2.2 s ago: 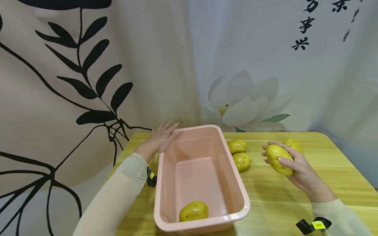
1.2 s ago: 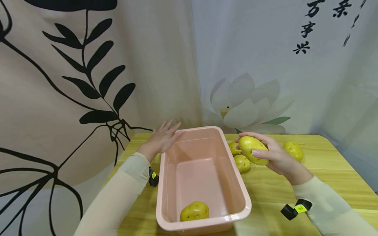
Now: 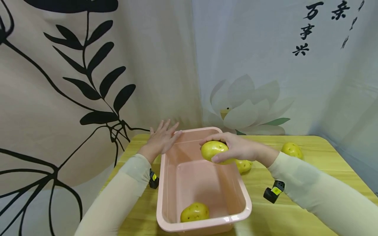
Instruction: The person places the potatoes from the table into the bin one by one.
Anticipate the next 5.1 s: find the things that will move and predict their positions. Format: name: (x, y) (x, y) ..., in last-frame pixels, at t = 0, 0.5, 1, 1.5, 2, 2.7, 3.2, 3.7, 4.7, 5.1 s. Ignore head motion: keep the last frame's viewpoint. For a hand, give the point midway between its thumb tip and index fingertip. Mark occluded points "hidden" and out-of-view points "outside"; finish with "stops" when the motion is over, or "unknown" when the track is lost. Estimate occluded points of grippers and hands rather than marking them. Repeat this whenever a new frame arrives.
yellow potato: (216, 152) (206, 162) (195, 173) (187, 178) (185, 183) (192, 195) stops
right hand: (202, 152) (192, 165) (182, 178) (176, 184) (174, 190) (175, 194) (173, 189) (173, 178) (201, 170) (229, 164)

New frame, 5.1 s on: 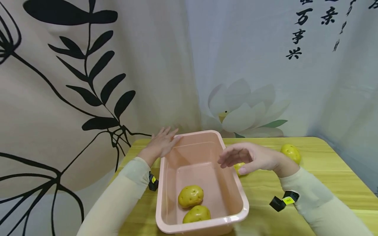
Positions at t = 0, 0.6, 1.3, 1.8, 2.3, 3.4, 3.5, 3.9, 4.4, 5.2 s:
yellow potato: (240, 168) (240, 168) (240, 168) (240, 168) (241, 166) (246, 169) (248, 169) (252, 171) (256, 173) (259, 174)
right hand: (225, 164) (254, 159) (255, 155) (244, 158) (236, 159) (240, 162) (242, 162) (246, 164) (251, 165) (251, 165)

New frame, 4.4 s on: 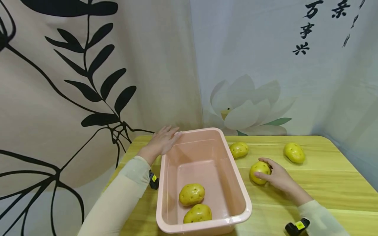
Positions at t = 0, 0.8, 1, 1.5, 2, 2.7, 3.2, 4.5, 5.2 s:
yellow potato: (260, 172) (263, 174) (261, 174) (258, 174) (257, 174) (257, 169) (257, 162) (256, 155) (246, 147)
right hand: (253, 164) (254, 164) (251, 165) (248, 167) (247, 167) (247, 163) (247, 158) (245, 149) (233, 143)

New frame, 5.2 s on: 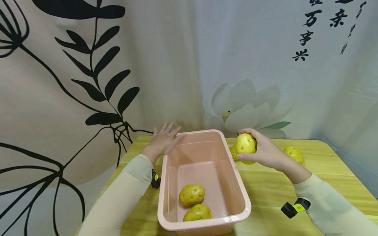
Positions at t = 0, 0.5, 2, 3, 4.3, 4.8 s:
yellow potato: (246, 148) (227, 146) (199, 164) (194, 181) (212, 189) (212, 189)
right hand: (234, 144) (215, 144) (187, 167) (181, 182) (180, 182) (179, 178)

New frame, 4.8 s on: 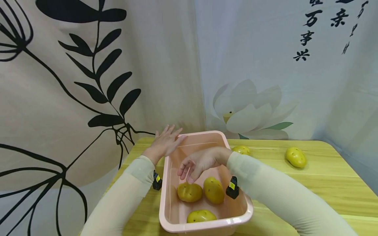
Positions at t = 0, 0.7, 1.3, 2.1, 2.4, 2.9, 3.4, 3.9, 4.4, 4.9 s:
right hand: (180, 179) (190, 170) (214, 167) (260, 171) (265, 173) (258, 171) (253, 161) (245, 153) (238, 150) (231, 151)

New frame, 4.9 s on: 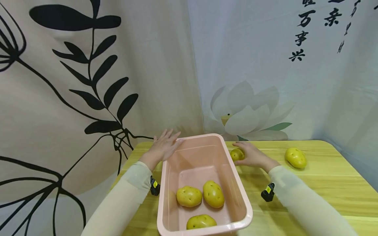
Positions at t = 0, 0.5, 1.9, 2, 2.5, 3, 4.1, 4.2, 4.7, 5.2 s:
yellow potato: (238, 155) (238, 156) (242, 161) (243, 162) (250, 172) (255, 180) stops
right hand: (230, 153) (229, 155) (234, 160) (235, 162) (241, 171) (245, 180) (245, 184) stops

